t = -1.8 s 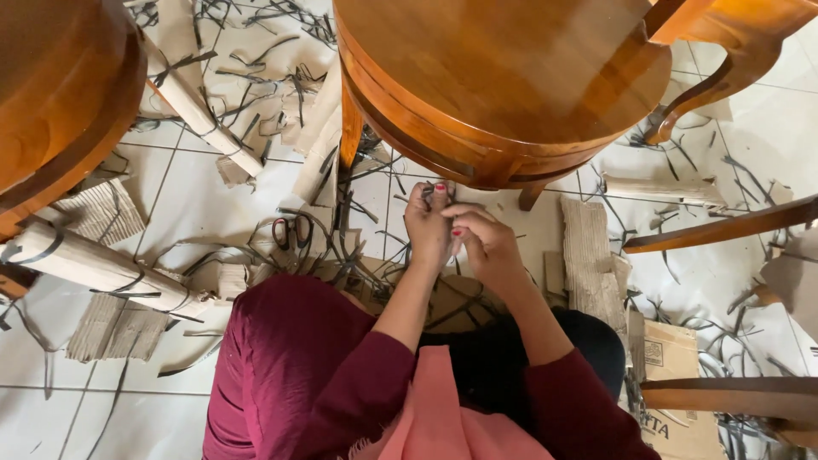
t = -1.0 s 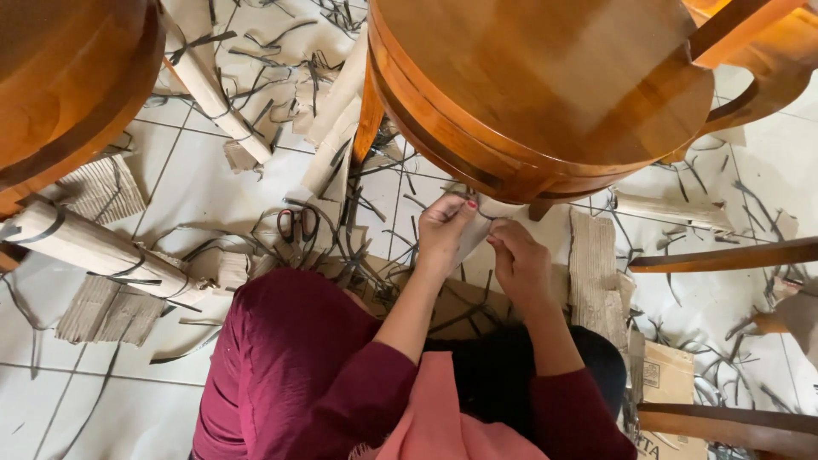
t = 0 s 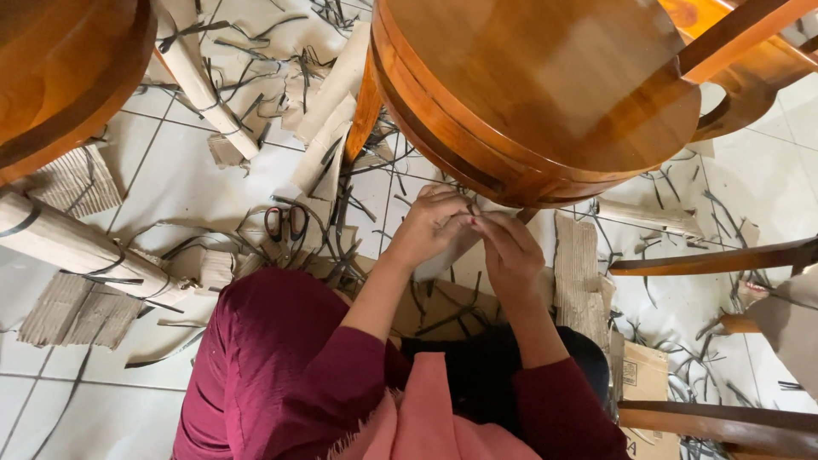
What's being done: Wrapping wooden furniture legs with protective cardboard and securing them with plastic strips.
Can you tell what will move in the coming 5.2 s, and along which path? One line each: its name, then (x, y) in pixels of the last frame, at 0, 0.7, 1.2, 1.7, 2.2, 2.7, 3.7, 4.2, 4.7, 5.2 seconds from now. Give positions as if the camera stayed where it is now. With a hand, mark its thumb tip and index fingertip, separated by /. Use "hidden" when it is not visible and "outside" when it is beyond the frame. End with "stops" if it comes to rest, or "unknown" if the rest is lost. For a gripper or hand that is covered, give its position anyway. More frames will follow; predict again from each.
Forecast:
black plastic strip: hidden hidden hidden hidden hidden hidden (370, 281) (386, 262) (414, 222) (447, 233)
left hand: (477, 215)/(475, 218) (470, 221)/(464, 189) (470, 213)/(458, 205) (467, 216)/(447, 199) (465, 224)/(430, 218) (456, 203)/(425, 205) (383, 332)/(371, 317) (386, 264)/(377, 261) (414, 224)/(415, 214) (449, 239)/(454, 235)
right hand: (479, 223)/(472, 213) (491, 221)/(479, 207) (484, 219)/(479, 213) (483, 221)/(469, 218) (482, 221)/(478, 216) (483, 227)/(480, 228) (377, 288)/(380, 281) (392, 276)/(393, 270) (411, 288)/(416, 293) (457, 336)/(448, 326)

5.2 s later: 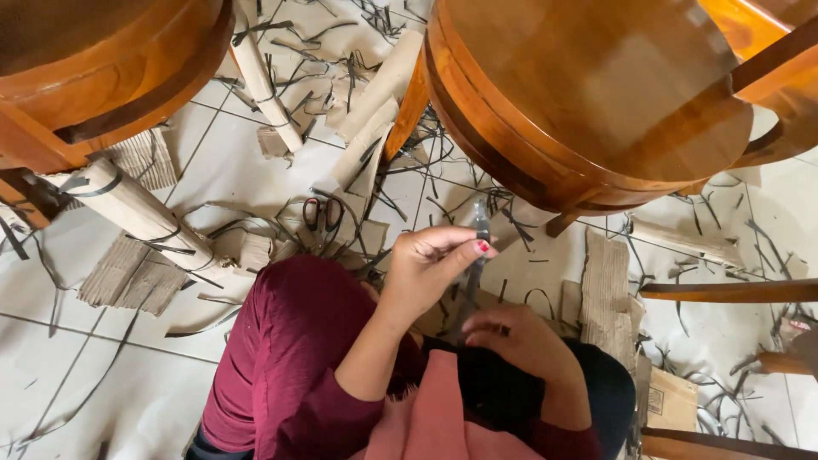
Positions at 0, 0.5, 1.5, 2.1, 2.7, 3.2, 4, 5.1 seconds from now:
black plastic strip: (481, 240) (496, 254) (474, 251) (477, 246) (478, 248) (483, 255) (488, 262) (492, 257)
left hand: (482, 247)/(488, 243) (488, 255)/(494, 266) (474, 253)/(476, 235) (473, 246)/(473, 219) (470, 247)/(471, 237) (478, 258)/(473, 229) (483, 268)/(478, 245) (485, 257)/(479, 245)
right hand: (475, 342)/(466, 332) (495, 264)/(497, 245) (488, 254)/(480, 248) (486, 246)/(489, 244) (486, 243)/(489, 241) (491, 249)/(496, 244) (503, 256)/(503, 253) (507, 246)/(511, 246)

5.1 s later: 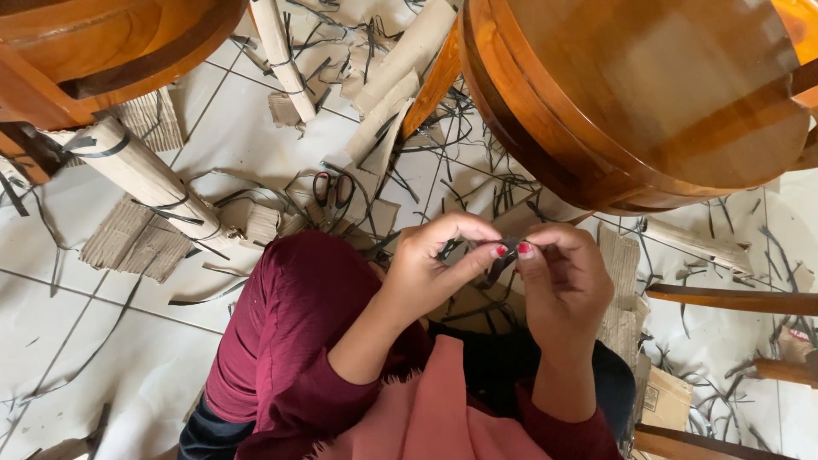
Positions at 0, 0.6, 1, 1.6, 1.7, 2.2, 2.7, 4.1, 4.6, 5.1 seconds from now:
left hand: (500, 249)/(497, 235) (493, 250)/(499, 209) (497, 260)/(507, 213) (507, 271)/(506, 248) (509, 270)/(501, 251) (503, 261)/(498, 228) (499, 266)/(497, 218) (502, 245)/(511, 236) (509, 249)/(507, 241) (497, 246)/(509, 226)
right hand: (524, 242)/(527, 242) (511, 245)/(527, 227) (509, 244)/(520, 249) (508, 248)/(520, 254) (509, 249)/(518, 256) (521, 256)/(529, 243) (502, 258)/(520, 227) (517, 252)/(520, 265) (522, 250)/(525, 258) (519, 250)/(516, 258)

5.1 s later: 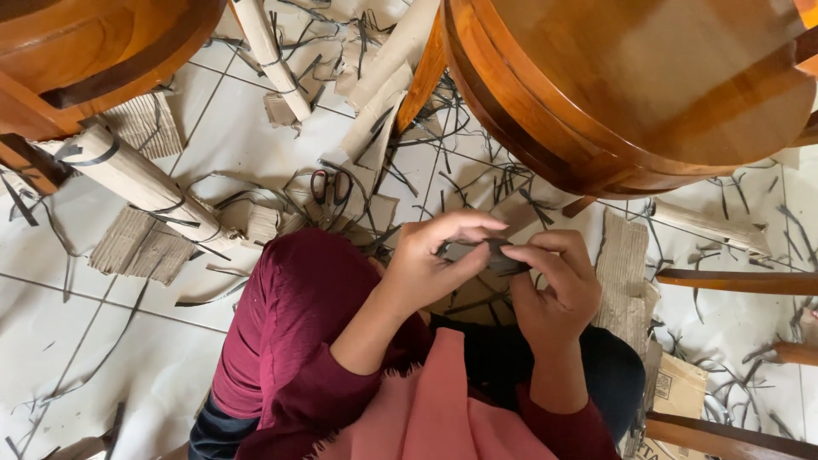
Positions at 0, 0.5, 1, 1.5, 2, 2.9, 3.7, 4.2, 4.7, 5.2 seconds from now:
black plastic strip: (501, 253) (496, 244) (486, 247) (442, 246) (421, 251) (466, 235) (485, 235) stops
left hand: (488, 241)/(498, 220) (493, 235)/(496, 226) (455, 203)/(458, 204) (420, 188)/(425, 189) (402, 191)/(409, 188) (469, 233)/(456, 249) (469, 237)/(475, 238) (487, 244)/(478, 237) stops
right hand: (512, 244)/(507, 252) (504, 243)/(513, 234) (548, 231)/(538, 231) (454, 280)/(453, 296) (476, 306)/(482, 312) (485, 256)/(484, 246) (482, 245)/(493, 239) (492, 247)/(493, 231) (495, 249)/(493, 235) (489, 240)/(495, 232)

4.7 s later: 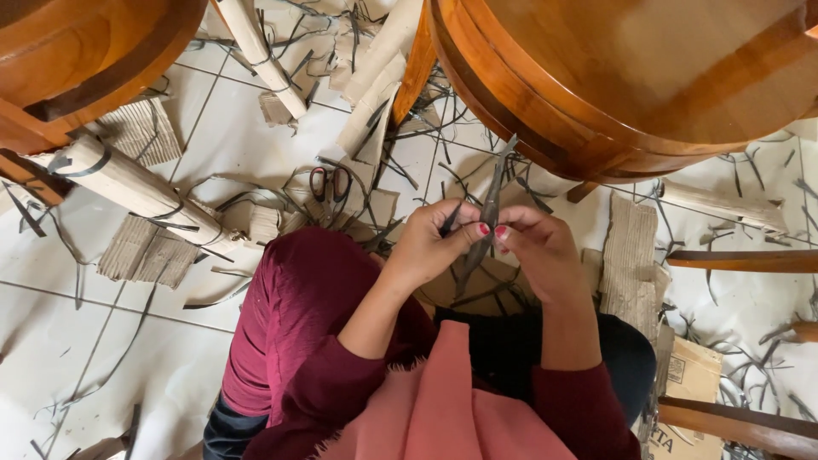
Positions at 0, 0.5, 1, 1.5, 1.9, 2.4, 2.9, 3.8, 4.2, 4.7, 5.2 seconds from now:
black plastic strip: (488, 222) (491, 220) (488, 218) (487, 220) (486, 225) (443, 228) (421, 233) (480, 262) (500, 262) (523, 231) (506, 243)
left hand: (487, 229)/(480, 225) (485, 228)/(478, 224) (479, 236)/(478, 228) (479, 236)/(475, 228) (465, 217)/(472, 217) (437, 200)/(442, 203) (388, 190)/(398, 191) (463, 252)/(471, 262) (470, 257)/(473, 265) (475, 221)/(471, 202) (466, 223)/(470, 221)
right hand: (498, 233)/(496, 219) (491, 225)/(496, 216) (497, 231)/(495, 223) (491, 232)/(490, 228) (497, 233)/(498, 223) (480, 240)/(466, 222) (467, 289)/(471, 302) (498, 264)/(494, 263) (530, 267)/(524, 271) (542, 236)/(535, 234) (514, 238)/(510, 234)

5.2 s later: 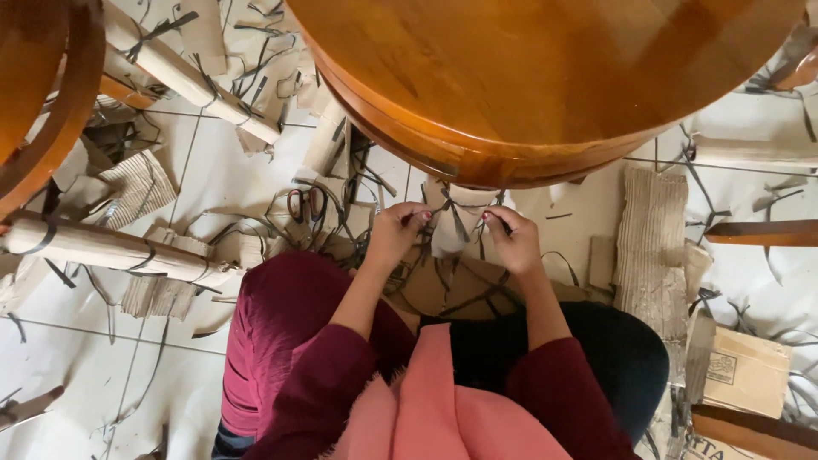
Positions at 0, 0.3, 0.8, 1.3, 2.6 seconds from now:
black plastic strip: (478, 225) (464, 238) (433, 275) (420, 276) (429, 251)
left hand: (428, 213)/(432, 210) (374, 241)/(382, 240) (417, 279)/(427, 280) (418, 263)/(429, 267) (425, 251)/(427, 245)
right hand: (487, 217)/(482, 214) (476, 244)/(471, 241) (445, 283)/(442, 280) (419, 290)/(422, 275) (439, 263)/(435, 262)

